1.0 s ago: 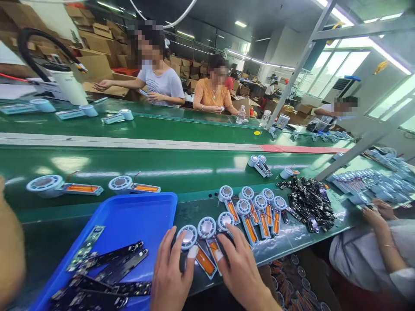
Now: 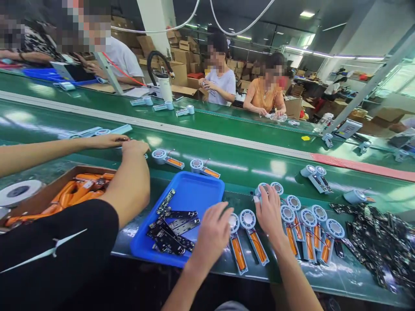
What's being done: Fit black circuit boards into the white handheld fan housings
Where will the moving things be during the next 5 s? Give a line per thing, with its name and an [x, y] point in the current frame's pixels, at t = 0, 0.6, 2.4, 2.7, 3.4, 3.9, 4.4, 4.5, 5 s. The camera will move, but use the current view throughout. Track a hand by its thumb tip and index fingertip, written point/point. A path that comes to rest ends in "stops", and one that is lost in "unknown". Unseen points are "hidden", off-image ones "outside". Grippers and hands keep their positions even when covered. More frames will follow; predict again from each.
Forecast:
black circuit board: hidden [183, 209] hidden hidden [217, 241] [219, 243] [213, 243] [212, 245] [220, 249]
left hand: [223, 219]/[231, 208] [186, 211]/[186, 206] unknown
right hand: [258, 198]/[257, 187] [253, 249]/[249, 227] [223, 248]/[227, 251] unknown

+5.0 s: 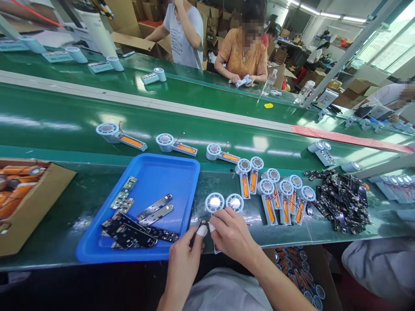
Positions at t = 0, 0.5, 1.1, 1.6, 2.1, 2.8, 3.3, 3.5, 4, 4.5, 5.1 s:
black circuit board: [200, 231] [202, 228] [202, 228] [198, 228] [200, 230] [196, 230] [196, 230] [199, 228] [198, 232] [190, 235] [187, 237]
left hand: [203, 228]/[207, 234] [201, 234]/[208, 228] [200, 233]/[208, 238] [196, 235]/[202, 226] [197, 238]/[203, 228] [197, 233]/[197, 223] [201, 231]/[204, 229] [198, 231]/[198, 219] [197, 236]/[204, 225] [197, 232]/[201, 223] [196, 232]/[203, 225]
right hand: [214, 224]/[209, 228] [215, 221]/[208, 225] [216, 226]/[209, 229] [233, 223]/[229, 225] [216, 218]/[208, 216] [213, 222]/[209, 227] [208, 227]/[207, 231] [212, 220]/[213, 227] [209, 221]/[212, 227] [210, 219]/[205, 223] [211, 218]/[202, 218]

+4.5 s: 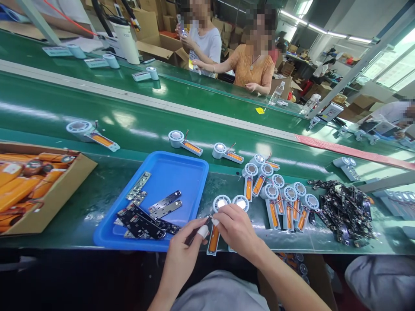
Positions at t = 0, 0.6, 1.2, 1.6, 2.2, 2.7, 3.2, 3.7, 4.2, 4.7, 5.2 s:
black circuit board: [198, 231] [195, 232] [198, 229] [203, 223] [198, 228] [204, 225] [206, 225] [200, 227] [203, 226] [204, 222] [205, 222]
left hand: [204, 228]/[208, 221] [205, 228]/[210, 223] [200, 229]/[203, 215] [197, 230]/[209, 215] [199, 229]/[202, 216] [202, 232]/[209, 218] [204, 236]/[216, 219] [203, 226]/[210, 216] [203, 226]/[214, 217] [204, 225]/[214, 216] [207, 223]/[218, 216]
right hand: [217, 218]/[212, 221] [218, 217]/[209, 216] [223, 237]/[214, 238] [221, 224]/[213, 224] [218, 220]/[209, 219] [215, 218]/[212, 223] [217, 219]/[215, 225] [216, 216]/[210, 215] [216, 217]/[210, 218] [215, 216]/[214, 220] [215, 216]/[210, 219]

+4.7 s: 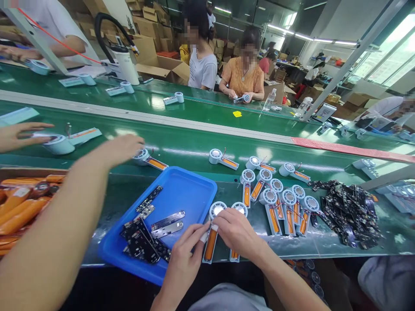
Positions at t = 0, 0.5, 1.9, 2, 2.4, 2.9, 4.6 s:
white fan housing with orange battery: [215, 226] [215, 226] [213, 226] [213, 225] [208, 214] hidden [213, 217]
black circuit board: [203, 232] [205, 233] [234, 247] [234, 247] [232, 222] [216, 236] [213, 227]
left hand: [203, 235]/[213, 225] [207, 232]/[217, 225] [212, 225]/[211, 217] [216, 228]/[211, 216] [208, 221]/[204, 213] unknown
right hand: [214, 225]/[214, 230] [214, 225]/[209, 228] [221, 229]/[221, 225] [220, 230]/[221, 225] [229, 220]/[225, 212] [208, 236]/[219, 252] [220, 249]/[216, 216]

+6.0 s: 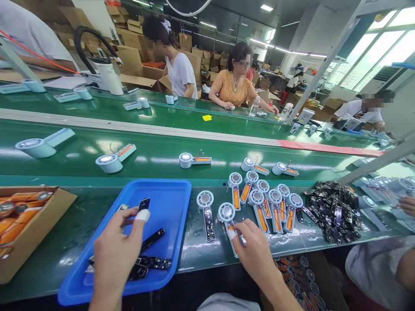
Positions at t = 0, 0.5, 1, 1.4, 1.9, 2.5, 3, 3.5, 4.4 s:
white fan housing with orange battery: [230, 225] [226, 218] [222, 227] [218, 225] stops
black circuit board: [141, 210] [215, 230] [203, 235] [207, 246] [211, 246] [204, 238] [202, 239] [204, 239] [208, 239]
left hand: [145, 212]/[141, 212] [215, 232]/[216, 234] [206, 237]/[202, 229] [206, 246]/[207, 236] [206, 242]/[208, 245] [215, 228]/[214, 234] [213, 231]/[213, 237] unknown
right hand: [234, 229]/[232, 230] [231, 226]/[225, 228] [226, 232]/[215, 231] [222, 230]/[215, 231] [226, 233]/[215, 232] [222, 234]/[214, 236] [221, 234]/[211, 235] stops

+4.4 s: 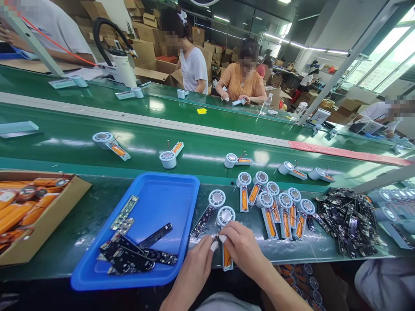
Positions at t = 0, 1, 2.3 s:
left hand: [211, 245]/[218, 250] [214, 245]/[220, 253] [204, 250]/[219, 231]
right hand: [225, 235]/[220, 238] [224, 237]/[217, 239] [241, 232]/[233, 230]

